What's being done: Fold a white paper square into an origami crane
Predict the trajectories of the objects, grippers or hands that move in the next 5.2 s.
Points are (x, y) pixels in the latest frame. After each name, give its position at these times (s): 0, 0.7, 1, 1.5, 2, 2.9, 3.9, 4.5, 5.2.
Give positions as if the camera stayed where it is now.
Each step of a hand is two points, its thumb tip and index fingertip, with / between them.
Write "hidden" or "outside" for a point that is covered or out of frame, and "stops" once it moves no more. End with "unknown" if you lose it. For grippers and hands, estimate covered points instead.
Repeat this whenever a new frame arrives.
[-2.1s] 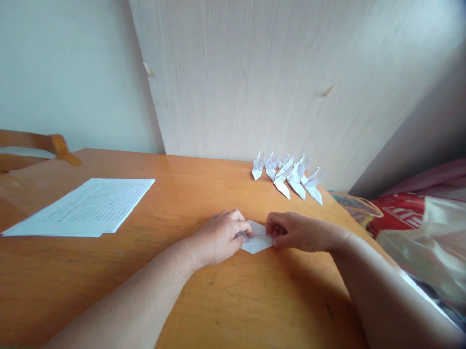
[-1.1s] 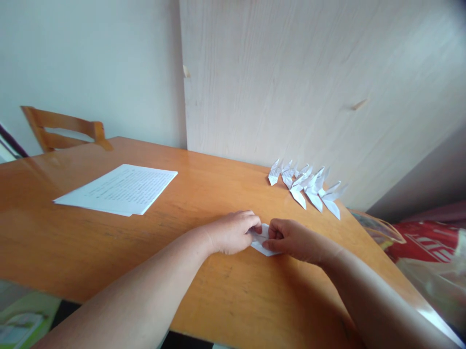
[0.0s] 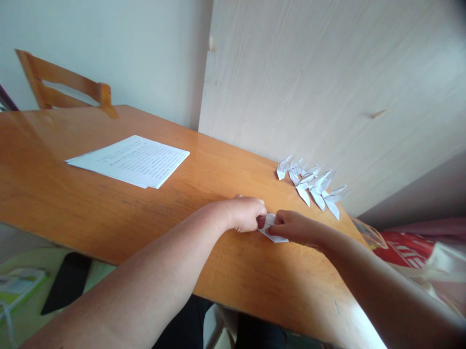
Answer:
left hand: (252, 228)/(260, 231) (251, 228)/(256, 231) (251, 228)/(255, 231) (252, 227)/(258, 228) (265, 228)/(260, 226) (262, 229)/(261, 226) (260, 227)/(260, 226) (266, 229)/(261, 226) (264, 224)/(264, 228)
right hand: (270, 233)/(277, 231) (265, 231)/(276, 233) (264, 231)/(275, 235) (262, 231)/(274, 233) (271, 231)/(279, 231) (282, 238)/(289, 235) (294, 241)/(292, 235) (294, 235)/(293, 233) (278, 216)/(273, 207)

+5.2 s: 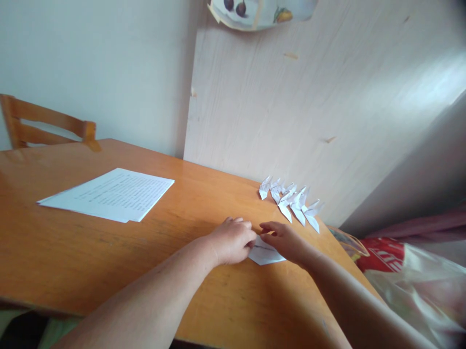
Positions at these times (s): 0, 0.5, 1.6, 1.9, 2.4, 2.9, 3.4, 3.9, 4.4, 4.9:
partly folded white origami paper: (262, 250) (264, 261) (260, 247) (261, 248) (257, 250) stops
left hand: (250, 247)/(250, 252) (249, 247)/(249, 247) (260, 260)/(258, 248) (258, 261)/(258, 244) (248, 254)/(257, 246) (250, 255)/(252, 252) (251, 249)/(251, 252) (252, 245)/(250, 251) (249, 253)/(248, 253) (249, 247)/(248, 253)
right hand: (263, 237)/(259, 228) (265, 249)/(270, 249) (267, 256)/(265, 252) (279, 243)/(272, 240) (267, 251)/(259, 258) (271, 261)/(267, 256) (267, 260)/(264, 257) (264, 259)/(261, 260) (264, 257)/(260, 263) (267, 252)/(269, 262)

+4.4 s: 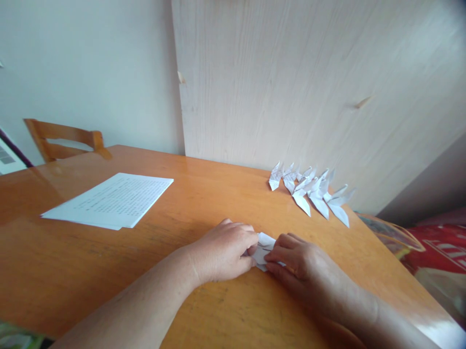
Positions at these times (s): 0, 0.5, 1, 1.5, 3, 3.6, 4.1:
left hand: (252, 260)/(250, 260) (252, 252)/(250, 259) (253, 249)/(249, 256) (251, 249)/(249, 254) (257, 251)/(258, 253) (257, 251)/(259, 253) (255, 240)/(254, 251)
right hand: (271, 265)/(266, 271) (275, 257)/(277, 270) (274, 253)/(274, 256) (273, 254)/(274, 254) (288, 259)/(297, 258) (277, 267)/(263, 241) (268, 285)/(260, 247)

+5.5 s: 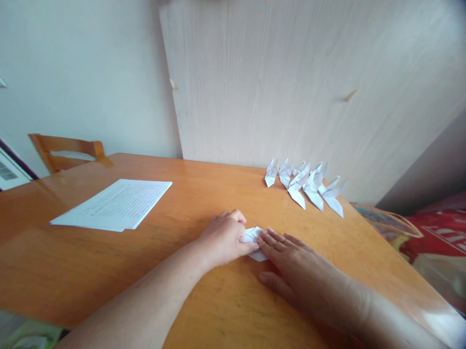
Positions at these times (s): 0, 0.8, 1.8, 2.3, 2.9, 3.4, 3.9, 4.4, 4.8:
partly folded white origami paper: (256, 242) (254, 244) (253, 244) (253, 244) (262, 244) (261, 244) (262, 247) (259, 246) (260, 228)
left hand: (257, 247)/(239, 249) (248, 243)/(237, 250) (236, 246)/(241, 232) (246, 238)/(251, 233) (254, 246)/(258, 240) (251, 245)/(258, 233) (254, 247)/(254, 230) (253, 231)/(250, 233) (252, 223)/(252, 227)
right hand: (264, 276)/(256, 240) (265, 275)/(257, 242) (266, 276)/(258, 240) (265, 275)/(257, 239) (277, 240)/(261, 230) (274, 238)/(267, 234) (274, 238)/(267, 232) (273, 236)/(267, 224) (276, 231)/(265, 229)

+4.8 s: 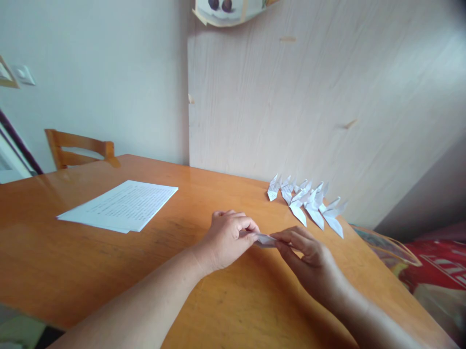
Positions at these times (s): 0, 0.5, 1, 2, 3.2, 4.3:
partly folded white origami paper: (265, 240) (261, 250) (261, 251) (259, 248) (260, 247) (265, 251)
left hand: (257, 236)/(256, 239) (247, 258)/(253, 255) (248, 258)/(255, 262) (252, 250)/(249, 256) (253, 251)/(249, 251) (254, 252)/(254, 251)
right hand: (280, 245)/(270, 242) (277, 269)/(269, 270) (271, 268)/(267, 271) (268, 254)/(271, 261) (268, 258)/(271, 257) (286, 267)/(280, 262)

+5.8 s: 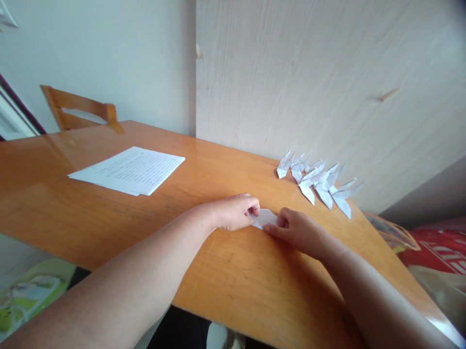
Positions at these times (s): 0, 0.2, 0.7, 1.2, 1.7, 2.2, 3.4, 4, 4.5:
partly folded white origami paper: (264, 219) (263, 219) (265, 219) (268, 222) (275, 224) (272, 229) (272, 232) (269, 232) (274, 233)
left hand: (249, 221)/(256, 218) (244, 220)/(255, 218) (260, 226)/(257, 218) (260, 225)/(256, 217) (257, 222)/(266, 228) (264, 223)/(267, 226) (261, 234)/(268, 236) (261, 234)/(273, 230) (267, 241)/(265, 235)
right hand: (266, 227)/(280, 230) (266, 227)/(280, 230) (268, 228)/(281, 230) (287, 237)/(284, 232) (291, 223)/(290, 223) (283, 235)/(283, 230) (284, 229)/(276, 226) (285, 234)/(270, 234) (286, 242)/(277, 232)

